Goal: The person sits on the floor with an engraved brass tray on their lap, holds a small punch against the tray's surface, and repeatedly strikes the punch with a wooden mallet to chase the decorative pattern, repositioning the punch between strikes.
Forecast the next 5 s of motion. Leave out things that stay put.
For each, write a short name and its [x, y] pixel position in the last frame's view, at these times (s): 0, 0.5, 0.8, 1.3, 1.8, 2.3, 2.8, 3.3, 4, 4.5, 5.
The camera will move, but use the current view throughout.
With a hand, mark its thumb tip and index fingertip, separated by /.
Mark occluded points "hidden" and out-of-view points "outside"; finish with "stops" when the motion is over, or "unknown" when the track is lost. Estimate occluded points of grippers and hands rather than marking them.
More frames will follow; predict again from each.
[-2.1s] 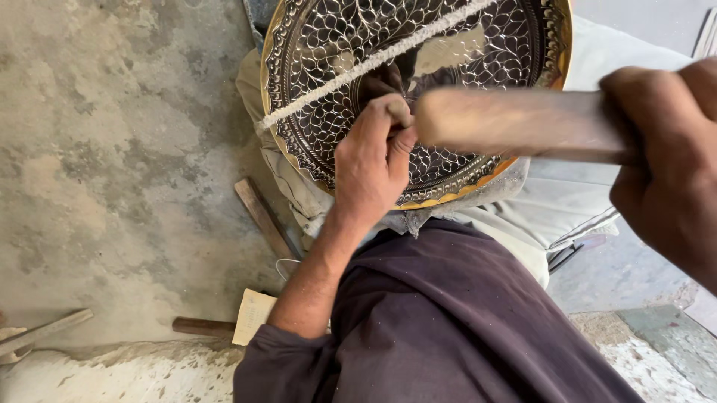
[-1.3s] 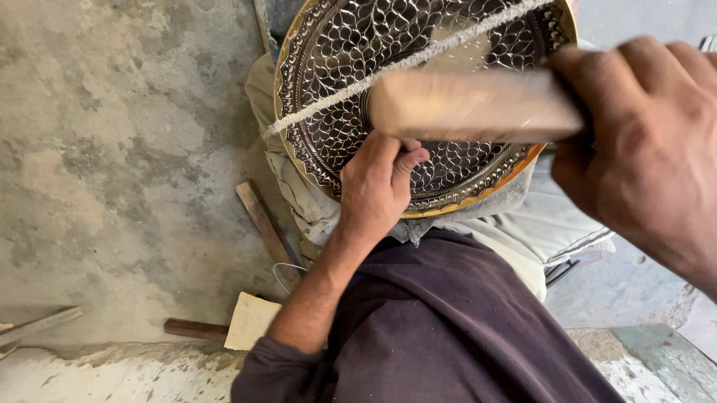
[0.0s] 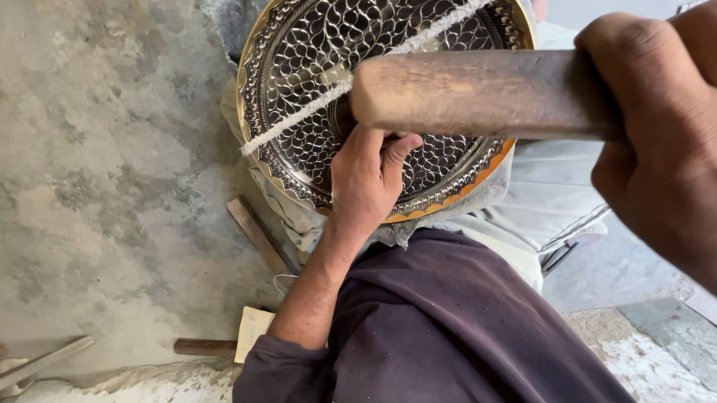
wooden mallet: [532, 95] [568, 101] [597, 171] [626, 144] [557, 122] [558, 232] [448, 261] [448, 261] [448, 261] [448, 261] [456, 242]
small wooden-handled punch: [390, 137] [447, 121] [498, 135] [462, 131] [404, 139] [214, 263] [214, 252] [184, 255] outside outside [299, 253]
engraved brass tray: [384, 92] [384, 92] [384, 92] [384, 92] [384, 92] [384, 92] [377, 180] [365, 229] [398, 173] [409, 145] [401, 146]
left hand: [415, 141]/[398, 128] [446, 134]/[451, 109] [461, 138]/[492, 124] [447, 145]/[461, 122] [422, 151]/[409, 129] [241, 256]/[209, 240] [234, 253]/[215, 242] [215, 258]/[196, 245] outside outside [321, 251]/[315, 242]
right hand: [630, 115]/[594, 57] [621, 132]/[636, 87] [592, 177]/[612, 153] [596, 168]/[621, 131] [585, 171]/[589, 126] [522, 279]/[568, 253] [469, 300]/[493, 279] [446, 269]/[542, 254] [527, 153]/[527, 156] [548, 147]/[543, 146] [465, 249]/[482, 227]

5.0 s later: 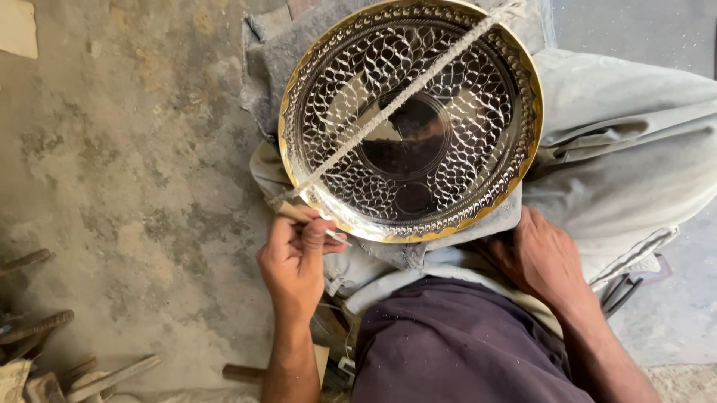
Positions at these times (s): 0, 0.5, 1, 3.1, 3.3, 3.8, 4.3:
wooden mallet: [495, 249] [578, 263] [631, 234] [595, 249] [544, 175] [535, 176] [452, 139]
small wooden-handled punch: [307, 218] [460, 158] [475, 176] [405, 176] [407, 178] [389, 177] [353, 188]
left hand: [326, 217]/[323, 211] [453, 183]/[468, 145] [439, 177]/[472, 166] [403, 199]/[401, 164] [404, 196]/[405, 165] [395, 197]/[390, 167] [376, 191]/[356, 187]
right hand: [490, 242]/[510, 221] [577, 306]/[595, 269] [557, 253]/[604, 241] [558, 229]/[576, 204] [550, 215]/[562, 184] [554, 197]/[540, 163] [476, 148]/[428, 97]

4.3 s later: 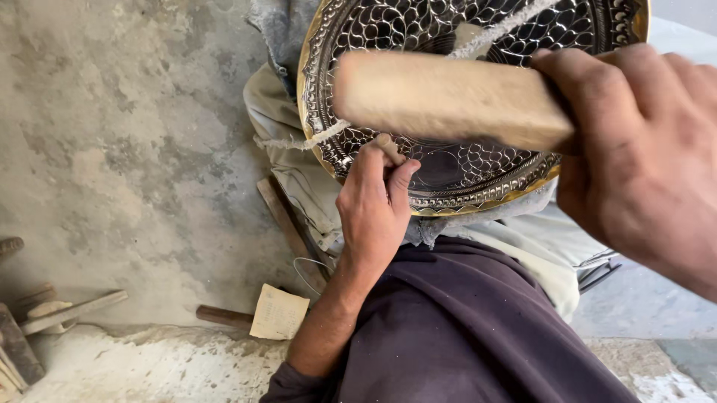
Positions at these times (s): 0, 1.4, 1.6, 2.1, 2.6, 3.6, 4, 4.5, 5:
wooden mallet: [504, 106] [656, 152] [596, 121] [524, 119] [517, 79] [603, 226] [643, 153] [472, 120] [440, 122]
small wooden-handled punch: [392, 152] [469, 151] [444, 143] [405, 162] [394, 153] [496, 176] [422, 154] [404, 167] hidden
left hand: [418, 160]/[397, 151] [447, 164]/[471, 138] [444, 167]/[447, 131] [424, 163]/[401, 157] [422, 159]/[400, 161] [456, 177]/[486, 165] [441, 164]/[426, 140] [425, 173]/[403, 170] [420, 176]/[403, 175]
right hand: [575, 130]/[541, 56] [623, 201]/[655, 148] [636, 164]/[636, 98] [591, 125]/[563, 51] [605, 115]/[580, 11] [587, 250]/[616, 212] [617, 202]/[663, 151] [559, 131]/[524, 69] [549, 140]/[510, 59]

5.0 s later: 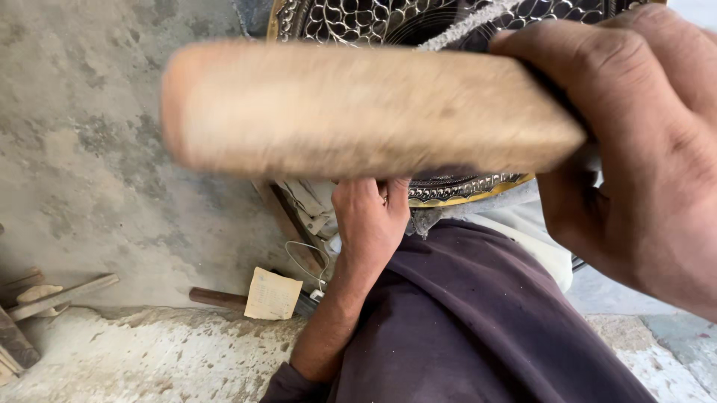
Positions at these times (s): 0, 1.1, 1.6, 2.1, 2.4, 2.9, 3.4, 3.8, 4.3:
wooden mallet: [431, 112] [618, 184] [537, 114] [510, 100] [566, 110] [476, 127] [582, 97] [555, 116] [534, 114]
small wooden-handled punch: hidden [420, 127] [401, 158] [394, 156] [428, 151] [428, 148] [428, 144] [395, 160] [406, 162]
left hand: [411, 164]/[392, 163] [442, 157]/[433, 140] [422, 160]/[400, 155] [424, 158]/[398, 157] [443, 158]/[424, 145] [425, 158]/[400, 157] [443, 153]/[422, 147] [431, 158]/[403, 151] [440, 159]/[414, 155]
right hand: [554, 133]/[515, 38] [590, 221]/[634, 177] [567, 117]/[554, 64] [558, 107]/[525, 25] [640, 109]/[614, 48] [534, 129]/[499, 35] [657, 108]/[621, 37] [653, 115]/[619, 41] [600, 112]/[564, 33]

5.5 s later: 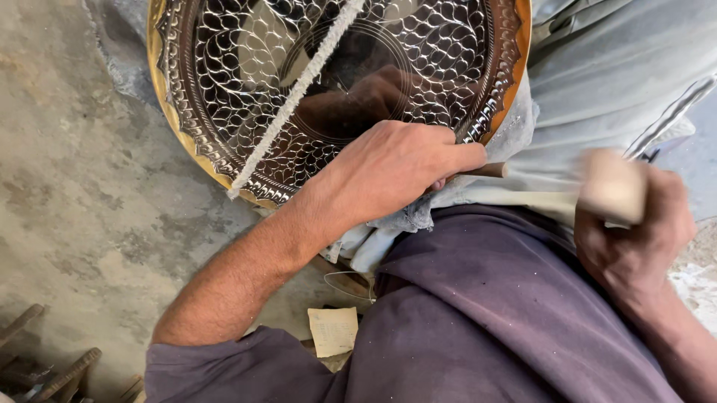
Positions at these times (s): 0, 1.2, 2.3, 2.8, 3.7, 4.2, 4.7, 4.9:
wooden mallet: [616, 190] [636, 149] outside outside outside outside [561, 40] outside
small wooden-handled punch: [482, 170] [458, 142] [35, 155] [183, 150] [392, 142] [436, 116] [456, 109] [477, 97]
engraved brass tray: [339, 65] [339, 65] [350, 70] [388, 64] [402, 47] stops
left hand: [448, 168]/[472, 161] [417, 153]/[448, 135] [96, 143]/[90, 144] unknown
right hand: [596, 201]/[617, 172] [592, 187]/[607, 145] [500, 47]/outside [523, 75]/outside [690, 80]/outside [668, 67]/outside [653, 75]/outside [680, 81]/outside

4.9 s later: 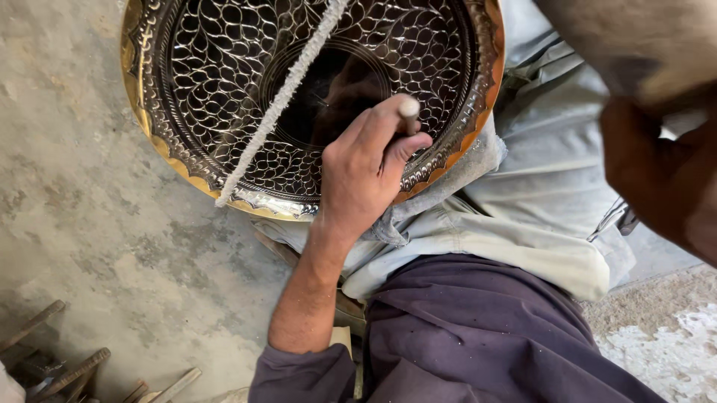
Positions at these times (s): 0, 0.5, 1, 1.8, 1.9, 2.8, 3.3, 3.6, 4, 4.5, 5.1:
wooden mallet: [644, 50] [577, 139] [652, 152] [656, 142] [547, 114] [551, 123] [627, 69] [528, 68] [586, 107] [670, 166] [693, 104]
small wooden-handled punch: [409, 119] [462, 124] [465, 125] [441, 121] [421, 124] [413, 140] [373, 133] [411, 123] [452, 122] [230, 242] [263, 233]
left hand: [429, 138]/[410, 109] [442, 146]/[461, 109] [441, 144]/[465, 110] [416, 135]/[443, 101] [413, 136]/[428, 99] [418, 145]/[412, 115] [407, 137]/[381, 131] [420, 138]/[413, 110] [417, 125]/[444, 100] [262, 221]/[218, 225] [295, 224]/[263, 217]
right hand: [599, 106]/[629, 43] [624, 150]/[632, 111] [602, 213]/[633, 198] [596, 166]/[611, 132] [597, 156]/[607, 122] [598, 133]/[608, 110] [600, 121]/[609, 105] [601, 120]/[610, 107] [606, 127]/[614, 119] [642, 93]/[640, 98] [649, 70]/[677, 35]

